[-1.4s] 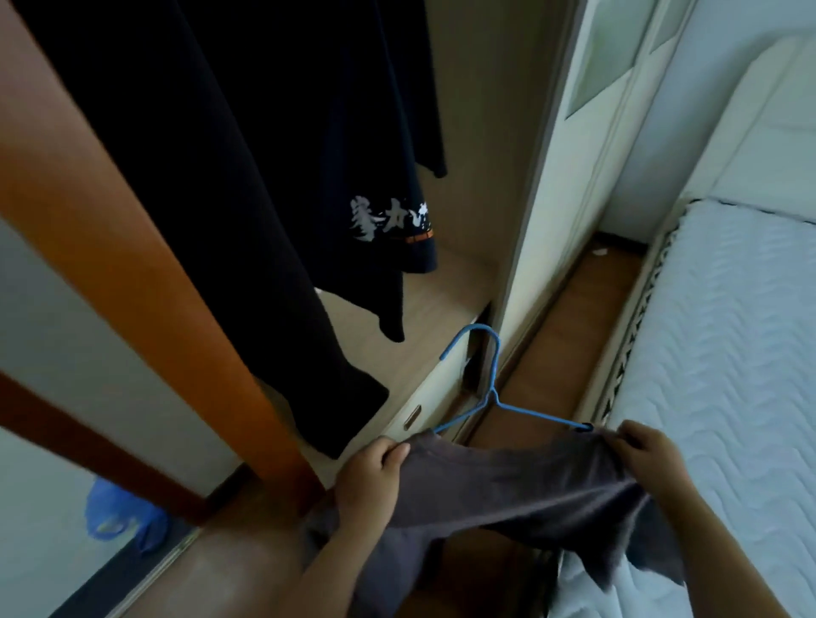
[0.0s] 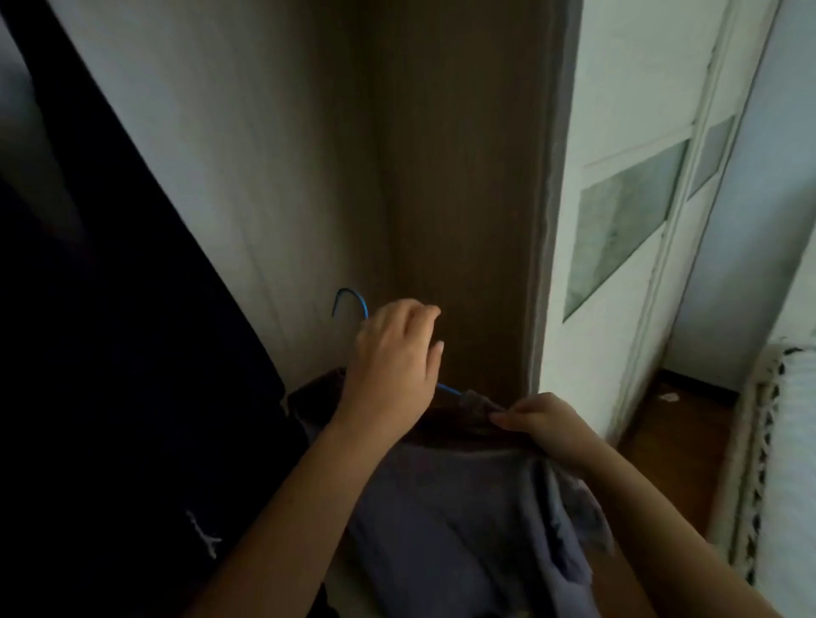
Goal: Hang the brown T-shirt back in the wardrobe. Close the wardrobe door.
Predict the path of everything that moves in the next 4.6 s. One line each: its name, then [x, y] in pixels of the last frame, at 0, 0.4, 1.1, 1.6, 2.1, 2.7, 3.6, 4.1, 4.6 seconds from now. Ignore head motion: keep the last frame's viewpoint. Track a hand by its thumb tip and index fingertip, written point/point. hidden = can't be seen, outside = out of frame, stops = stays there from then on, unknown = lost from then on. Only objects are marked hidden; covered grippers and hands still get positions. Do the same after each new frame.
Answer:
brown T-shirt on blue hanger: [453, 516] [367, 374] [236, 168] [228, 186] [301, 232] [301, 232] [301, 232] hidden hidden
white sliding wardrobe door: [618, 236] [618, 236] [618, 236] [618, 236] [618, 236] [618, 182] [588, 219] [516, 271] [401, 329]
left hand: [436, 338]/[433, 312] [258, 129]/[257, 88] [80, 19]/outside [43, 21]/outside [171, 122]/outside [239, 209]/[178, 92] [92, 506]/[122, 447] unknown
right hand: [487, 412]/[504, 433] [382, 232]/[380, 269] outside outside/[249, 47] [384, 149]/[395, 109] [522, 233]/[567, 208] [440, 286]/[501, 281] [172, 462]/[305, 414] unknown

